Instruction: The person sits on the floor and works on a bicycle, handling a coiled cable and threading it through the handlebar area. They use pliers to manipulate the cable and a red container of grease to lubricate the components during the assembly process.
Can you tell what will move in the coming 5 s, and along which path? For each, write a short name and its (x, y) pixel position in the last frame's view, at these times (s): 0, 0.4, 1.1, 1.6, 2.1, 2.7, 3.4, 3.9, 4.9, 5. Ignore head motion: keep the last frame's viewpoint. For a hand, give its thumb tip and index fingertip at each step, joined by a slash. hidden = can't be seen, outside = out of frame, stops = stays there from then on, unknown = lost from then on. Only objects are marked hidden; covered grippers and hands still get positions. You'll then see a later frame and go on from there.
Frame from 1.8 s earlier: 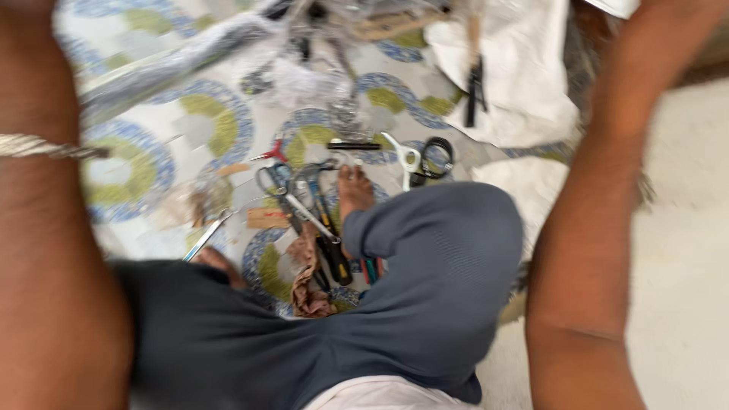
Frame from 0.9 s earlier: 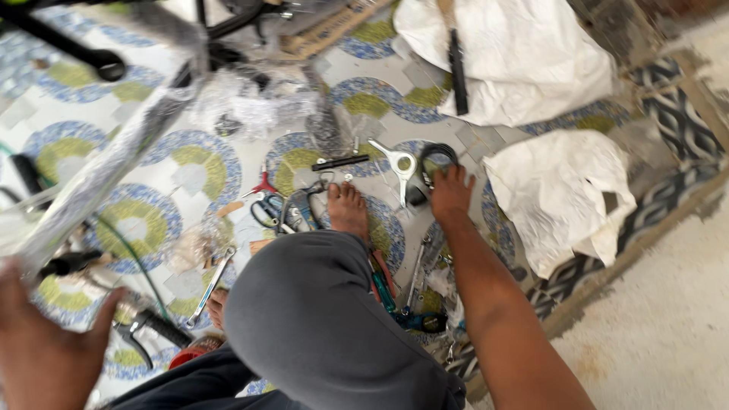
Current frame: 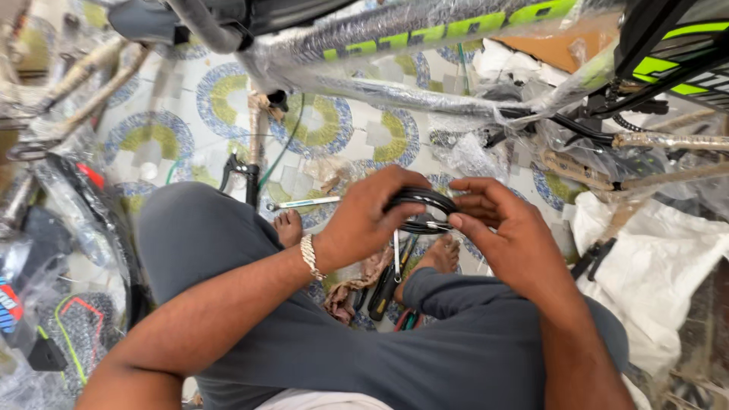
black brake cable: (423, 211) (401, 201) (404, 233) (417, 221) (407, 227) (436, 214) (427, 214) (412, 200) (427, 213) (430, 207)
left hand: (418, 213)/(422, 191) (387, 184)/(389, 168) (407, 237)/(406, 229) (404, 213)/(415, 200) (402, 216)/(399, 210) (393, 189)/(424, 165) (400, 183)/(411, 173) (387, 184)/(387, 155) (395, 204)/(390, 143) (391, 200)/(388, 135)
right hand: (456, 220)/(454, 191) (502, 181)/(492, 155) (427, 204)/(416, 201) (444, 193)/(437, 196) (435, 201)/(430, 209) (481, 185)/(474, 196) (460, 189)/(452, 196) (448, 221)/(430, 184) (427, 221)/(435, 210) (435, 217)/(436, 199)

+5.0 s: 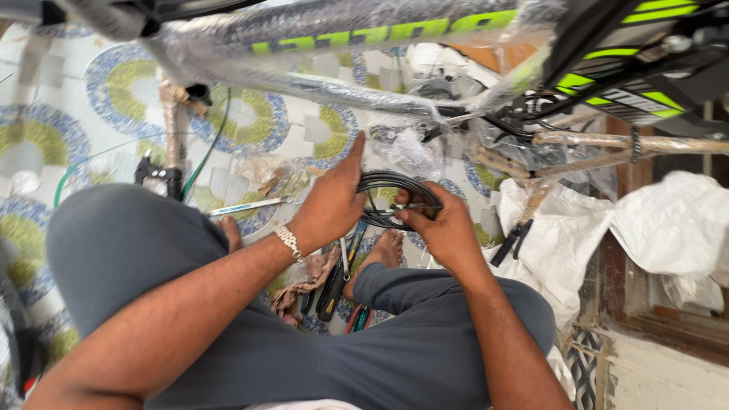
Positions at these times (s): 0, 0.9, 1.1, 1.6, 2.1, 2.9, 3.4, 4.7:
black brake cable: (399, 200) (379, 212) (383, 214) (391, 202) (404, 192) (353, 176) (367, 232) (358, 189)
long black cable: hidden hidden hidden hidden hidden (503, 141) (495, 226) (426, 194)
left hand: (361, 195)/(359, 128) (367, 221)/(377, 174) (374, 229)/(394, 176) (350, 200)/(366, 183) (298, 158)/(301, 153) (298, 151)/(294, 149) (327, 226)/(332, 192) (354, 192)/(351, 182)
right hand: (404, 210)/(404, 193) (414, 214)/(400, 194) (402, 214)/(394, 200) (420, 212)/(414, 168) (453, 198)/(462, 177) (563, 180)/(574, 156) (566, 182)/(558, 173) (370, 192)/(374, 187)

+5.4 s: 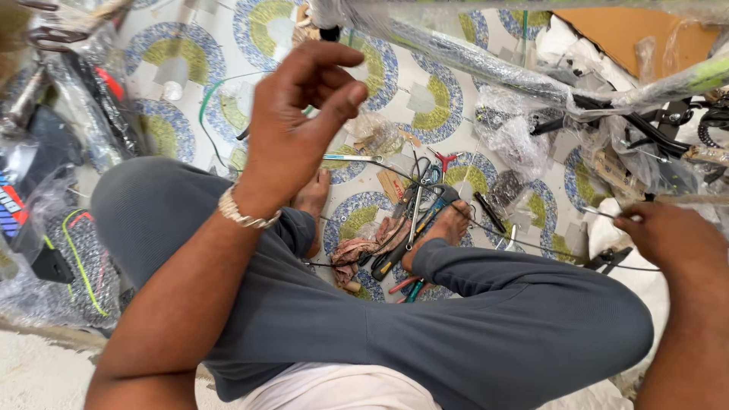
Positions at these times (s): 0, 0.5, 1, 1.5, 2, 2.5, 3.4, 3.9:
black brake cable: (382, 166) (382, 166) (395, 145) (365, 116) (363, 181) (346, 125) (367, 165) (369, 172)
thin steel inner wire: hidden hidden hidden hidden hidden (453, 128) (578, 128) (548, 178)
left hand: (365, 93)/(356, 62) (136, 96)/(154, 71) (312, 68)/(312, 49) (428, 108)/(425, 72) (448, 137)/(443, 137) (443, 120)/(444, 128) (446, 150)/(449, 147) (428, 149)/(428, 148)
right hand: (616, 227)/(624, 222) (521, 201)/(516, 187) (400, 145)/(405, 146) (426, 120)/(423, 112) (442, 149)/(467, 132) (454, 135)/(461, 110) (579, 124)/(552, 130) (599, 133)/(568, 133)

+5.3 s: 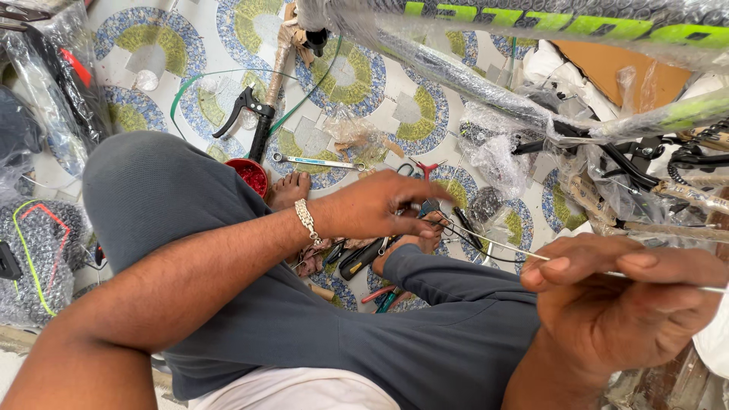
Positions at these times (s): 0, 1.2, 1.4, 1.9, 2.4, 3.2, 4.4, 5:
black brake cable: (419, 212) (408, 194) (409, 194) (408, 190) (409, 191) (407, 192) (430, 193) (419, 189)
thin steel inner wire: (535, 256) (543, 222) (544, 222) (545, 220) (545, 221) (543, 220) (553, 232) (541, 224)
left hand: (428, 231)/(447, 200) (420, 208)/(412, 193) (423, 209)/(411, 196) (426, 209)/(413, 197) (425, 209)/(412, 200) (425, 209)/(408, 202) (431, 206)/(433, 198) (419, 199)/(422, 196)
right hand: (611, 263)/(581, 244) (664, 268)/(648, 244) (659, 268)/(641, 243) (656, 269)/(638, 243) (656, 268)/(637, 243) (657, 269)/(639, 243) (470, 204)/(454, 193) (595, 222)/(559, 210)

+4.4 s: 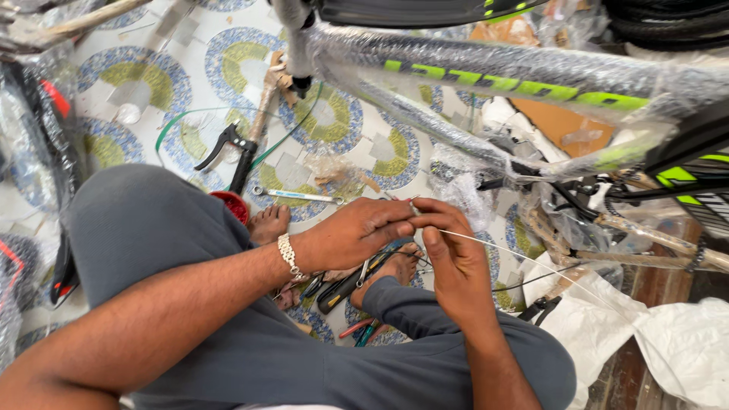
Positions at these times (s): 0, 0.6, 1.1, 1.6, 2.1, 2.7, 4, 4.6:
black brake cable: (408, 221) (398, 218) (398, 212) (394, 206) (401, 209) (368, 248) (227, 177) (223, 99)
thin steel inner wire: (513, 253) (503, 247) (495, 246) (498, 227) (500, 228) (471, 216) (321, 136) hidden
left hand: (409, 232)/(410, 226) (398, 227)/(401, 225) (402, 221)/(415, 209) (400, 210)/(400, 209) (404, 208)/(407, 210) (400, 195)/(403, 187) (305, 134)/(317, 120) (271, 114)/(272, 113)
right hand: (442, 229)/(428, 220) (546, 244)/(516, 235) (604, 264)/(541, 261) (594, 237)/(558, 235) (612, 253)/(555, 240) (469, 217)/(474, 207) (325, 140)/(327, 133) (280, 129)/(283, 121)

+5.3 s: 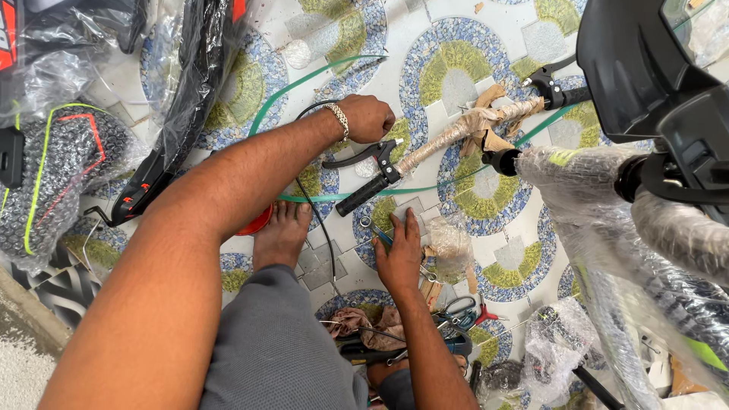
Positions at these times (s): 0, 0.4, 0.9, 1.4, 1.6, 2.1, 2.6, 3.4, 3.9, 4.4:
black brake cable: (305, 191) (306, 193) (308, 196) (305, 190) (305, 187) (309, 183) (297, 114) (296, 120) (290, 117) (282, 125)
left hand: (377, 133)/(381, 135) (377, 132)/(375, 130) (376, 135)/(379, 130) (379, 139)/(380, 131) (375, 136)/(380, 132) (392, 133)/(390, 133) (402, 127)/(397, 130) (400, 131)/(395, 128) (392, 147)/(391, 148) (398, 160)/(390, 155)
right hand: (377, 240)/(393, 213) (376, 243)/(395, 214) (375, 246)/(396, 215) (377, 248)/(396, 215) (378, 250)/(397, 216) (378, 250)/(397, 217) (410, 177)/(418, 168) (403, 145)/(404, 156) (405, 146)/(405, 158) (406, 143)/(409, 152)

